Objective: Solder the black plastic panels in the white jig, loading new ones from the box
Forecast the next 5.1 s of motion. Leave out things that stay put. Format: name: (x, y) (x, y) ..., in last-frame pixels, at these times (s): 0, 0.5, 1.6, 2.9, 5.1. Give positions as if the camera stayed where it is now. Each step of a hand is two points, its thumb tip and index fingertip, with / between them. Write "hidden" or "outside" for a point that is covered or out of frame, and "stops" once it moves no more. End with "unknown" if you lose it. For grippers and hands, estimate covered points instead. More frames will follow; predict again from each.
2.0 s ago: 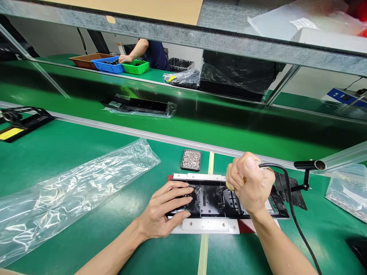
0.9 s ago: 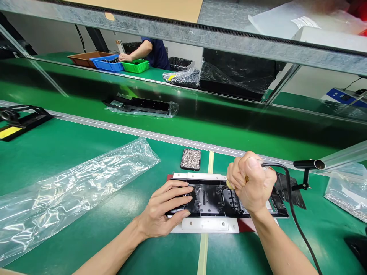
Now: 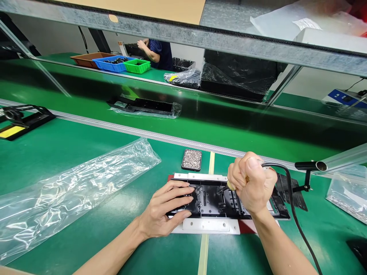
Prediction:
yellow-handled soldering iron: (232, 184) (231, 183) (251, 184) (195, 204) (213, 197)
left hand: (188, 210)/(194, 200) (188, 210)/(195, 200) (187, 208)/(194, 200) (183, 201)/(191, 195) (187, 203)/(191, 199)
right hand: (247, 155)/(249, 178) (246, 152)/(249, 176) (292, 145)/(286, 175) (211, 172)/(216, 200) (199, 183)/(202, 197)

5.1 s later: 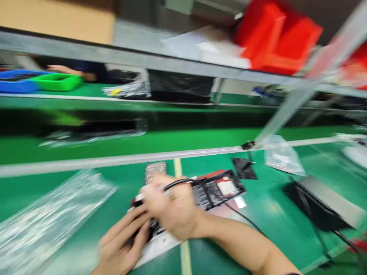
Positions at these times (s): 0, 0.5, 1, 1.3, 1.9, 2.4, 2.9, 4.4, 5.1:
yellow-handled soldering iron: (158, 205) (145, 221) (141, 221) (142, 221) (141, 220) (140, 220) (140, 220) (139, 223) (138, 224)
right hand: (134, 198)/(151, 210) (148, 184)/(159, 207) (146, 181)/(160, 204) (146, 180)/(161, 202) (146, 181)/(161, 202) (145, 181)/(160, 203) stops

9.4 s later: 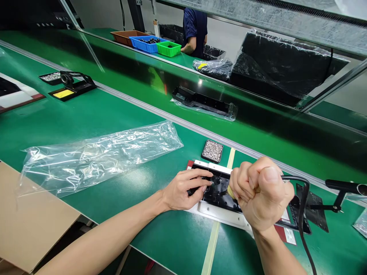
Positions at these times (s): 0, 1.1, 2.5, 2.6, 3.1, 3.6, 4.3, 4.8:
yellow-handled soldering iron: (232, 191) (231, 193) (252, 182) (247, 181) (251, 181) (255, 182) (241, 192) (238, 192)
right hand: (262, 163)/(256, 190) (262, 168)/(255, 195) (247, 170)/(236, 181) (241, 169)/(232, 180) unknown

